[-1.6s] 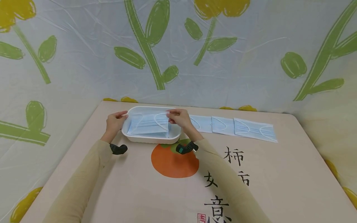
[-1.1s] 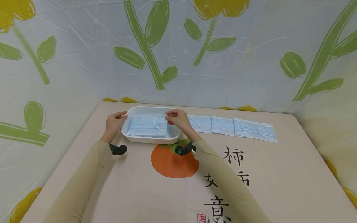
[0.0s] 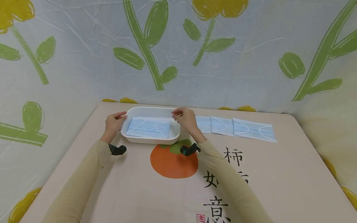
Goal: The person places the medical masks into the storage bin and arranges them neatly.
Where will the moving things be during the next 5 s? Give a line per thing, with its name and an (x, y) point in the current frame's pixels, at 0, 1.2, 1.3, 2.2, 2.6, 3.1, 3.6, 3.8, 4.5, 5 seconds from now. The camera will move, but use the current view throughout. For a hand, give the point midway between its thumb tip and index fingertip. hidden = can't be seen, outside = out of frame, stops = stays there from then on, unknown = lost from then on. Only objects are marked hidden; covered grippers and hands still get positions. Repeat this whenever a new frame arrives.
right hand: (178, 114) (206, 118) (209, 118) (240, 120) (253, 124) (269, 130) (276, 129) (277, 128) (277, 126) (275, 126)

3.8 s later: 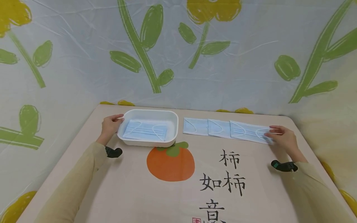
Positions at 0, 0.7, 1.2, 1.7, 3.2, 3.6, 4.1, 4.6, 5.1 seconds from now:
light blue medical mask: (252, 133) (252, 133) (250, 132) (250, 132) (251, 134) (250, 133) (244, 130) (235, 129) (223, 128)
right hand: (274, 130) (273, 128) (271, 128) (270, 130) (277, 128) (278, 126) (272, 123) (262, 123) (250, 121)

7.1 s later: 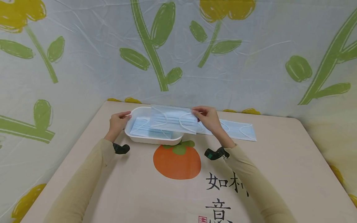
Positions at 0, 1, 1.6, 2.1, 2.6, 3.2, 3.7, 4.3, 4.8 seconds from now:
light blue medical mask: (174, 120) (154, 123) (152, 126) (151, 127) stops
right hand: (198, 111) (177, 114) (174, 116) (171, 118) (171, 119) (173, 120) (176, 119) (189, 119) (205, 122)

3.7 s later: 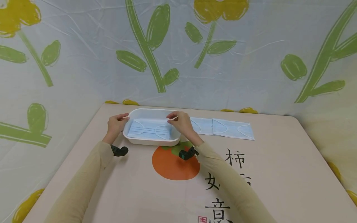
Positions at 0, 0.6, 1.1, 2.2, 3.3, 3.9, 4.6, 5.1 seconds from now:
right hand: (173, 119) (187, 119) (202, 122) (246, 129) (254, 124) (254, 126) (253, 126) (257, 125)

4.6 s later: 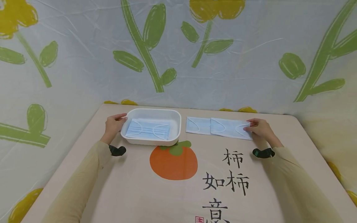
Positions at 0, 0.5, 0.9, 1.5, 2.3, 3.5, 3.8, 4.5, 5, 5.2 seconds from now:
light blue medical mask: (230, 128) (231, 130) (232, 130) (232, 128) (219, 124) (188, 121) (179, 122) (162, 123) (154, 124) (151, 124)
right hand: (252, 125) (256, 125) (257, 125) (259, 123) (246, 118) (216, 114) (205, 115) (186, 116) (178, 116) (175, 116)

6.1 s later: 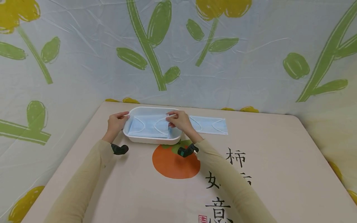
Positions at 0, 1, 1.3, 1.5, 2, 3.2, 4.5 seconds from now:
right hand: (172, 117) (180, 115) (187, 114) (194, 115) (208, 121) (230, 118) (230, 119)

